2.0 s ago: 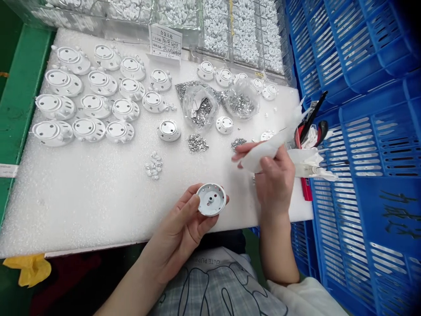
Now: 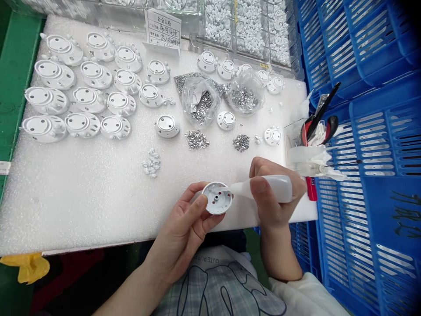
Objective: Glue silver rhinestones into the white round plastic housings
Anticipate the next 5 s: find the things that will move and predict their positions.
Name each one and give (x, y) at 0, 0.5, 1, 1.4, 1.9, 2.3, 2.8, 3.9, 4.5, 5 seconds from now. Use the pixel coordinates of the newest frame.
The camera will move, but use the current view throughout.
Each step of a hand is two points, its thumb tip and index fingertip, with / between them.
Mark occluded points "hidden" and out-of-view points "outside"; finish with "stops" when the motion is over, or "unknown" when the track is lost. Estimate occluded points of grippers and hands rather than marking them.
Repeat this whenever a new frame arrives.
translucent glue bottle: (266, 189) (272, 153) (232, 148) stops
long thin metal needle tool: (342, 162) (342, 162) (342, 162) (342, 162) (316, 178) (291, 194) (260, 191) (286, 193) (400, 193) (368, 181)
right hand: (244, 178)/(265, 202) (279, 152)/(254, 159) (223, 155)/(224, 146) (368, 160)/(382, 155) unknown

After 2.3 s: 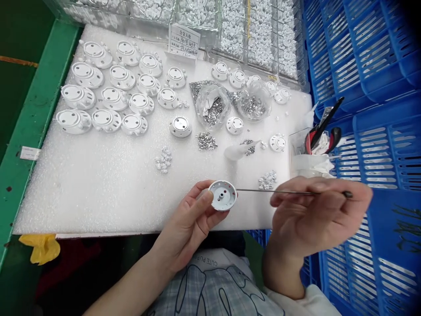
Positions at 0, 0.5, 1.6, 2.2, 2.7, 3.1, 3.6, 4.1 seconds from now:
long thin metal needle tool: (294, 192) (265, 187) (290, 191) (398, 202) (368, 187) (342, 175) stops
left hand: (221, 188)/(215, 185) (222, 189)/(215, 184) (220, 190)/(214, 185) (220, 187)/(213, 182) (222, 187)/(215, 184) (225, 200)/(218, 191) (223, 197)/(214, 183) (218, 200)/(223, 190)
right hand: (334, 190)/(319, 192) (285, 183)/(280, 184) (328, 190)/(314, 190) outside/(416, 206) (321, 186)/(316, 179) (227, 188)/(223, 187) (225, 190)/(222, 191) (224, 194)/(223, 195)

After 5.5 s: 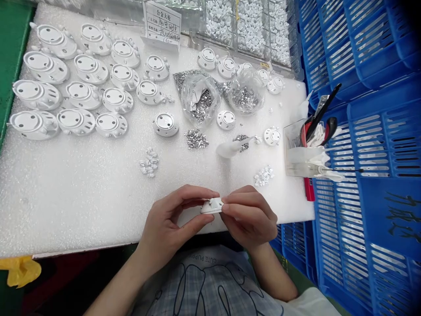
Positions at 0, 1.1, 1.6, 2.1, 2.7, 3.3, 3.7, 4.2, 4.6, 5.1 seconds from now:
white oval plastic housing: (212, 206) (215, 208) (212, 207) (210, 209) (213, 207) (215, 203) (211, 205) (207, 206) (207, 209) (205, 211)
left hand: (214, 213)/(217, 198) (211, 216)/(214, 205) (210, 203)/(216, 193) (210, 205)/(225, 198) (214, 208)/(221, 198) (217, 196)/(230, 197) (210, 197)/(222, 195) (208, 207)/(208, 198) (210, 209)/(221, 209) (209, 212)/(222, 213)
right hand: (219, 206)/(218, 212) (221, 206)/(218, 211) (221, 208)/(214, 217) (215, 215)/(212, 219) (219, 210)/(214, 215) (220, 200)/(218, 204) (217, 199)/(214, 203) (216, 198)/(212, 203) (215, 207)/(208, 208) (213, 208)/(204, 213)

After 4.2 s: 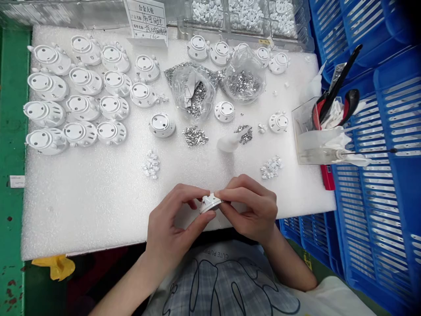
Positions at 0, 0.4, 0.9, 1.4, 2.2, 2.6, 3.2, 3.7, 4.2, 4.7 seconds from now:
white oval plastic housing: (210, 204) (210, 208) (208, 210) (210, 211) (209, 200) (201, 190) (205, 193) (204, 197) (210, 206) (210, 205)
small white plastic piece: hidden hidden hidden hidden hidden hidden hidden (262, 172) (218, 195) (217, 200)
left hand: (211, 205)/(210, 196) (213, 207)/(225, 206) (212, 210)/(227, 210) (212, 212)/(227, 211) (205, 197)/(213, 187) (196, 188)/(192, 184) (201, 193)/(207, 184) (201, 196)/(209, 192) (211, 198)/(215, 200) (209, 198)/(217, 198)
right hand: (219, 195)/(214, 201) (218, 204)/(210, 207) (217, 205)/(207, 212) (217, 209)/(207, 215) (214, 203)/(206, 196) (288, 156)/(281, 154) (267, 171)/(260, 164) (260, 173)/(256, 173) (217, 202)/(219, 196) (218, 205)/(218, 201)

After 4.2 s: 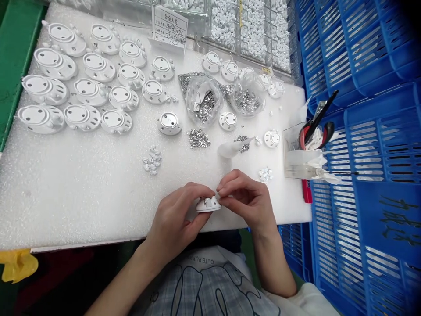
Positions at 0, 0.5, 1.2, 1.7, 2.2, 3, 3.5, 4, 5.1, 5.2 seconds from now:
white oval plastic housing: (209, 205) (208, 205) (209, 206) (209, 206) (208, 205) (208, 206) (214, 203) (216, 206) (216, 213) (216, 214)
small white plastic piece: (217, 195) (216, 199) (216, 201) (216, 202) (214, 201) (213, 202) (217, 196) (221, 199) (222, 207) (221, 208)
left hand: (208, 199)/(214, 200) (206, 199)/(214, 199) (206, 199)/(214, 201) (207, 198)/(213, 199) (208, 199)/(215, 200) (206, 200)/(218, 198) (213, 208)/(221, 192) (216, 215)/(224, 197) (219, 229)/(226, 203) (219, 230)/(225, 203)
right hand: (215, 202)/(219, 195) (216, 204)/(218, 200) (215, 211)/(216, 204) (217, 205)/(218, 198) (222, 204)/(215, 206) (212, 218)/(215, 210) (226, 201)/(219, 205) (222, 199)/(223, 201) (222, 208)/(224, 211) (219, 209)/(222, 210)

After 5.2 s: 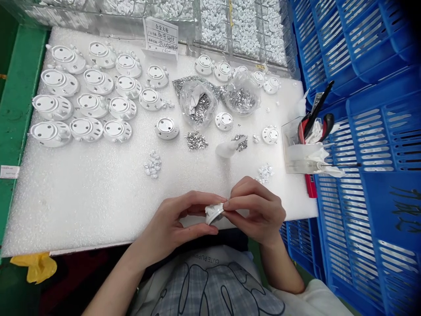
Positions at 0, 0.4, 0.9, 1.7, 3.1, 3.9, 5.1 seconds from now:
white oval plastic housing: (215, 213) (213, 206) (212, 208) (207, 196) (209, 196) (209, 196) (202, 190)
translucent glue bottle: (228, 149) (228, 149) (274, 153) (264, 186) (258, 185) (269, 179) (228, 155)
small white plastic piece: (220, 207) (217, 198) (216, 200) hidden hidden hidden hidden
left hand: (219, 229)/(224, 203) (218, 221)/(218, 197) (218, 222)/(216, 198) (206, 191)/(206, 185) (211, 192)/(208, 185) (211, 192)/(208, 186) (203, 184)/(202, 181)
right hand: (219, 209)/(220, 209) (232, 172)/(242, 158) (282, 156)/(268, 154) (252, 177)/(259, 195) (248, 174)/(258, 196) (271, 168)/(263, 189) (342, 156)/(361, 160)

